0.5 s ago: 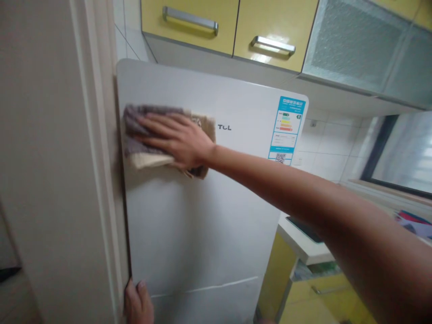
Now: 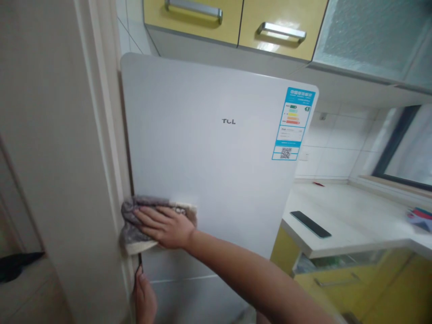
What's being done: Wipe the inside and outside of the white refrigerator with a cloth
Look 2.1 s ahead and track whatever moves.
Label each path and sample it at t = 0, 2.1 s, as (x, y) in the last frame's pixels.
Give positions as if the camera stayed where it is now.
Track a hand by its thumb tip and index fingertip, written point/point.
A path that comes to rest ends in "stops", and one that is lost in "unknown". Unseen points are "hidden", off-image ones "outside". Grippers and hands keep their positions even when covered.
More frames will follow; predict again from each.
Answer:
gray and beige cloth: (155, 223) (257, 261)
right hand: (154, 232)/(141, 223) (263, 271)/(245, 268)

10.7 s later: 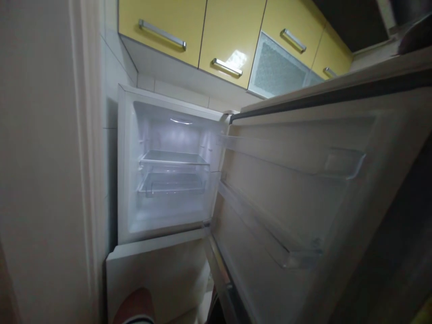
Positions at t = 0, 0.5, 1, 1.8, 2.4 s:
gray and beige cloth: hidden hidden (292, 269) (253, 260) (229, 248)
white upper refrigerator door: hidden (301, 206) (304, 191) (305, 193) (299, 194)

